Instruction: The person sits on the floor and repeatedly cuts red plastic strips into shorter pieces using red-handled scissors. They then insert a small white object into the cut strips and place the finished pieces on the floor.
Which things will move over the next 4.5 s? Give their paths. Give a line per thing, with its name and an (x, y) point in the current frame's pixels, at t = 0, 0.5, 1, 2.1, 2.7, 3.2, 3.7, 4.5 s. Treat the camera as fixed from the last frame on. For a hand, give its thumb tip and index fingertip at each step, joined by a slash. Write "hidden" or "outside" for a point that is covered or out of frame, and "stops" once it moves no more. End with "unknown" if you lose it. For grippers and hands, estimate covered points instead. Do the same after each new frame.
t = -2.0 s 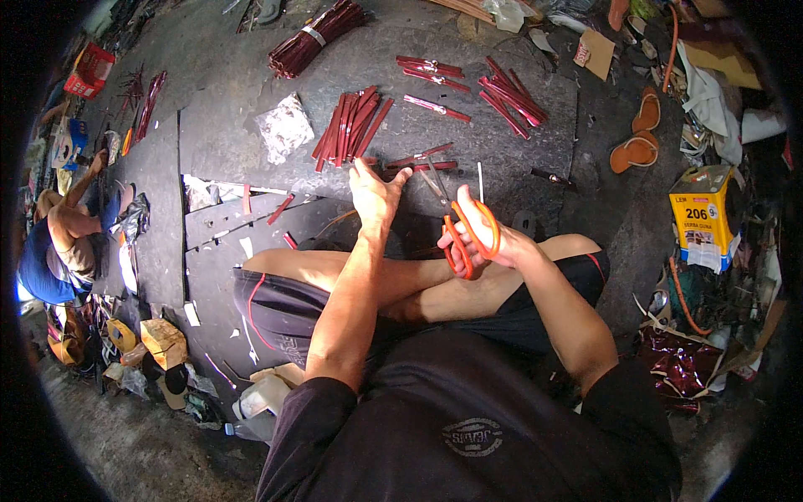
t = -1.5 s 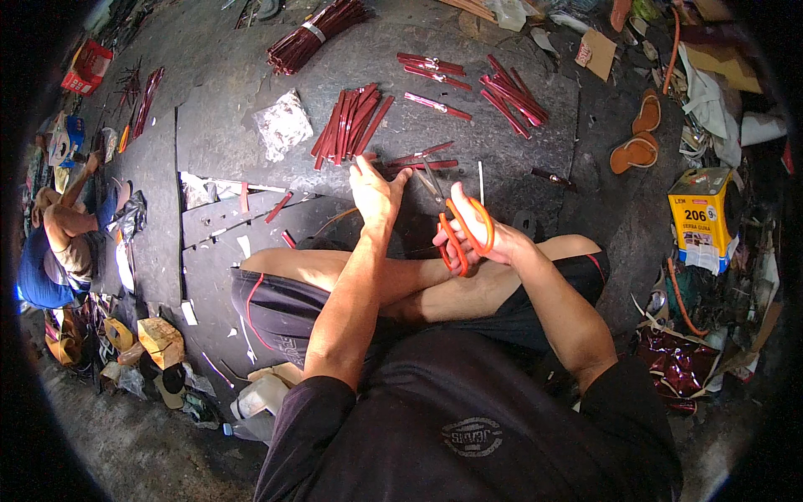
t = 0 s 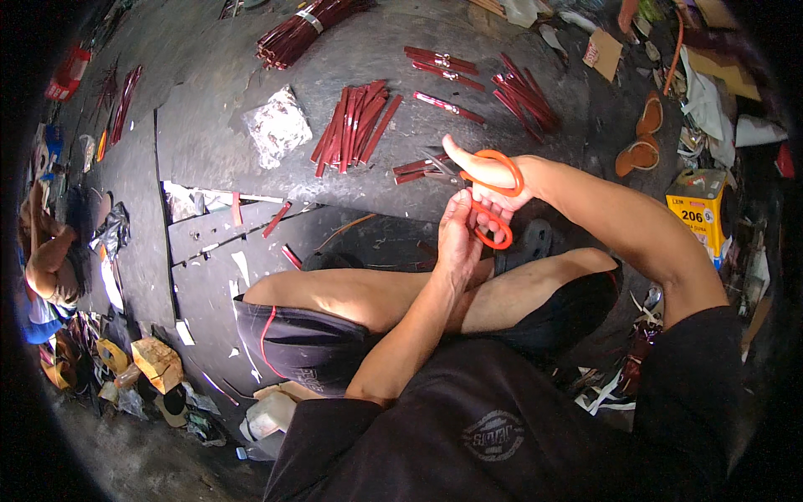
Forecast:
red-handled scissors: (477, 188) (481, 219) (489, 222) (500, 229) (493, 208) (483, 209) (482, 226) (485, 214)
left hand: (462, 192)/(475, 195) (408, 187)/(396, 192) (414, 175)/(392, 191) (414, 175)/(393, 192) (462, 196)/(484, 199) (430, 180)/(420, 191) stops
right hand: (451, 138)/(479, 216) (469, 179)/(461, 239) (478, 179)/(462, 244) (499, 180)/(468, 248) (476, 146)/(483, 234) (481, 158)/(482, 240) (481, 180)/(468, 250) (480, 161)/(476, 240)

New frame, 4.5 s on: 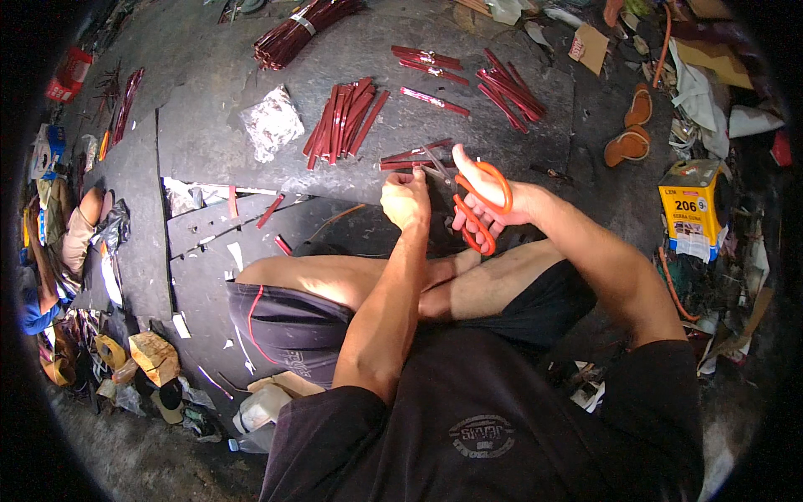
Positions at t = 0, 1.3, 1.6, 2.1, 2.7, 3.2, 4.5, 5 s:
red-handled scissors: (465, 193) (482, 229) (520, 230) (508, 157) (515, 149) stops
wide red plastic strip: (417, 164) (422, 185) (314, 141) (301, 217) (258, 178) (267, 181) (474, 292) (467, 291)
left hand: (418, 168)/(411, 182) (416, 177)/(416, 181) (323, 138)/(322, 143) (283, 202)/(284, 190) (256, 175)/(257, 166) (267, 172)/(269, 164) (439, 247)/(455, 236) (434, 241)/(454, 234)
right hand: (466, 150)/(465, 229) (492, 199)/(477, 258) (518, 233)/(512, 238) (498, 156)/(507, 133) (281, 123)/(280, 117) (275, 126)/(278, 122) (470, 271)/(463, 221) (479, 257)/(469, 228)

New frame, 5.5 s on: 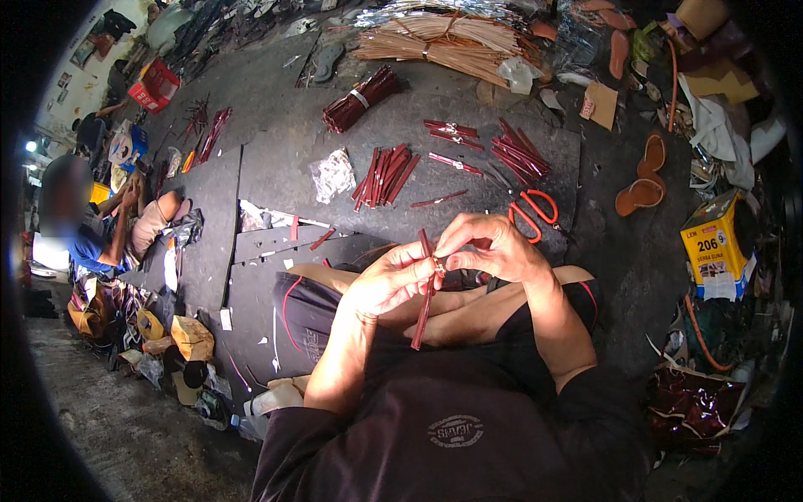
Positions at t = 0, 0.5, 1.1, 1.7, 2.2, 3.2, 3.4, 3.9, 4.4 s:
wide red plastic strip: (429, 284) (427, 236) (407, 223) (419, 222) stops
small silvery-white buckle: (439, 266) (428, 222) (419, 232) (423, 230) (424, 232) (422, 228) (423, 229) (424, 227) (426, 234)
left hand: (426, 259)/(438, 257) (418, 228)/(426, 232) (387, 224)/(395, 209) (403, 233)/(407, 216) (412, 238)/(411, 219) (420, 242)/(407, 221) (419, 240)/(411, 223) (418, 236)/(411, 216) (415, 242)/(414, 225)
right hand: (454, 268)/(443, 251) (444, 229)/(447, 220) (437, 240)/(434, 232) (437, 238)/(437, 230) (439, 234)/(440, 228) (435, 239)/(432, 229) (436, 237)/(432, 229) (436, 237)/(435, 230) (439, 235)/(435, 237)

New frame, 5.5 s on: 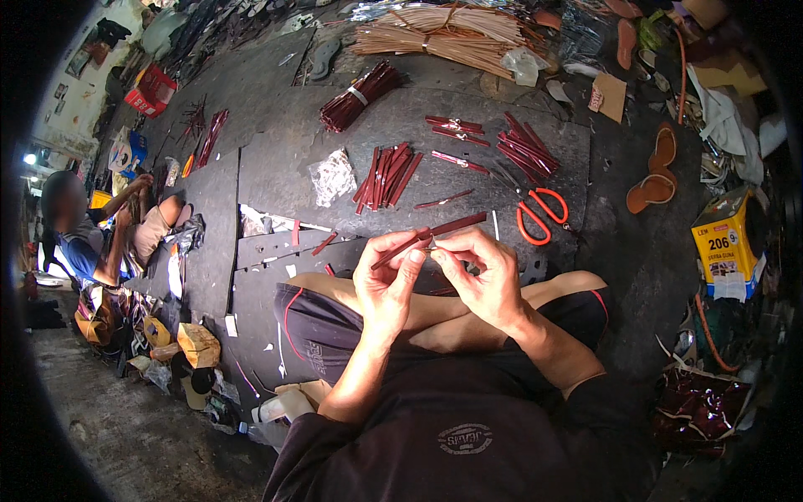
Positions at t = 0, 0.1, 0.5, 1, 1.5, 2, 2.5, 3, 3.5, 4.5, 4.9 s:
wide red plastic strip: (428, 233) (427, 234) (426, 241) (430, 245) (432, 260) (432, 235) (429, 247) (428, 243) (437, 248) (423, 278) (429, 267)
small silvery-white buckle: (429, 246) (430, 245) (428, 246) (433, 250) (432, 266) (434, 251) (426, 255) (427, 258) (431, 256) (427, 284) (430, 273)
left hand: (420, 256)/(409, 235) (421, 255)/(410, 234) (429, 261)/(415, 237) (431, 263)/(420, 240) (425, 272)/(421, 249) (429, 262)/(411, 240) (417, 257)/(417, 232) (419, 251)/(422, 236) (432, 267)/(429, 245) (420, 294)/(421, 273) (422, 281)/(415, 266)
right hand: (439, 257)/(444, 245) (442, 255)/(444, 244) (444, 254)/(442, 242) (448, 260)/(452, 241) (445, 276)/(450, 260) (450, 255)/(454, 236) (447, 259)/(445, 250) (444, 264)/(446, 250) (446, 263)/(444, 254) (441, 285)/(438, 270) (442, 279)/(445, 263)

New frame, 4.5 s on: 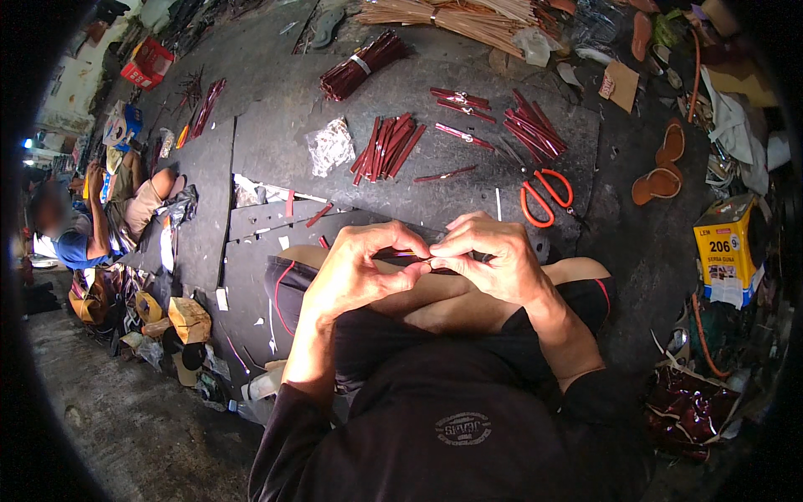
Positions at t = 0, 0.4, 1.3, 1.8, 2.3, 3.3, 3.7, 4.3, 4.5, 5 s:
wide red plastic strip: (424, 255) (431, 243) (424, 225) (406, 218) (419, 182) (426, 176) (402, 228) (433, 233) stops
small silvery-white buckle: (428, 261) (432, 250) (431, 228) (409, 217) (416, 178) (425, 171) (403, 229) (438, 238) (444, 237) hidden
left hand: (420, 272)/(422, 249) (423, 258)/(416, 241) (415, 227)/(413, 219) (398, 216)/(400, 214) (375, 212)/(392, 208) (397, 213)/(414, 209) (382, 211)/(402, 211) (424, 244)/(425, 230) (427, 237)/(427, 229) (429, 234)/(430, 224)
right hand: (443, 262)/(441, 247) (444, 256)/(448, 239) (446, 233)/(442, 227) (463, 220)/(456, 219) (470, 191)/(454, 196) (456, 205)/(440, 205) (458, 243)/(450, 227) (452, 245)/(450, 231) (454, 244)/(450, 233) (451, 240)/(444, 229)

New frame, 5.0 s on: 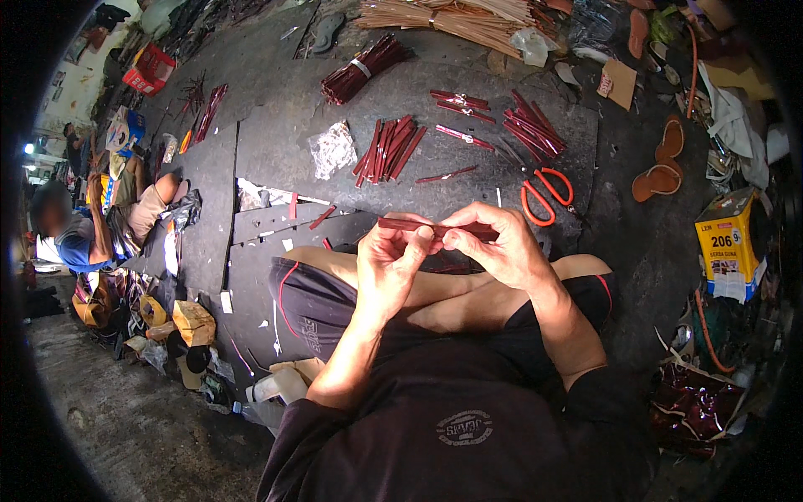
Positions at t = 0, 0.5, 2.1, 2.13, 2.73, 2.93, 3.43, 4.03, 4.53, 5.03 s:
wide red plastic strip: (437, 230) (442, 230) (438, 240) (437, 241) (425, 226) (420, 222) (453, 129) (456, 122) stops
small silvery-white buckle: hidden hidden hidden hidden (428, 226) (424, 223) (458, 130) (459, 123) stops
left hand: (429, 232)/(431, 223) (437, 233)/(437, 226) (436, 240)/(430, 236) (435, 241)/(429, 236) (420, 228)/(416, 209) (413, 223)/(404, 198) (377, 197)/(368, 177) (393, 220)/(384, 204) (412, 178)/(403, 173) (422, 178)/(418, 173)
right hand: (451, 238)/(444, 227) (453, 233)/(452, 231) (445, 245)/(446, 237) (444, 245)/(445, 237) (445, 227)/(441, 216) (439, 228)/(439, 226) (490, 142)/(485, 140) (477, 132)/(485, 132) (473, 178)/(474, 177) (496, 161)/(500, 157)

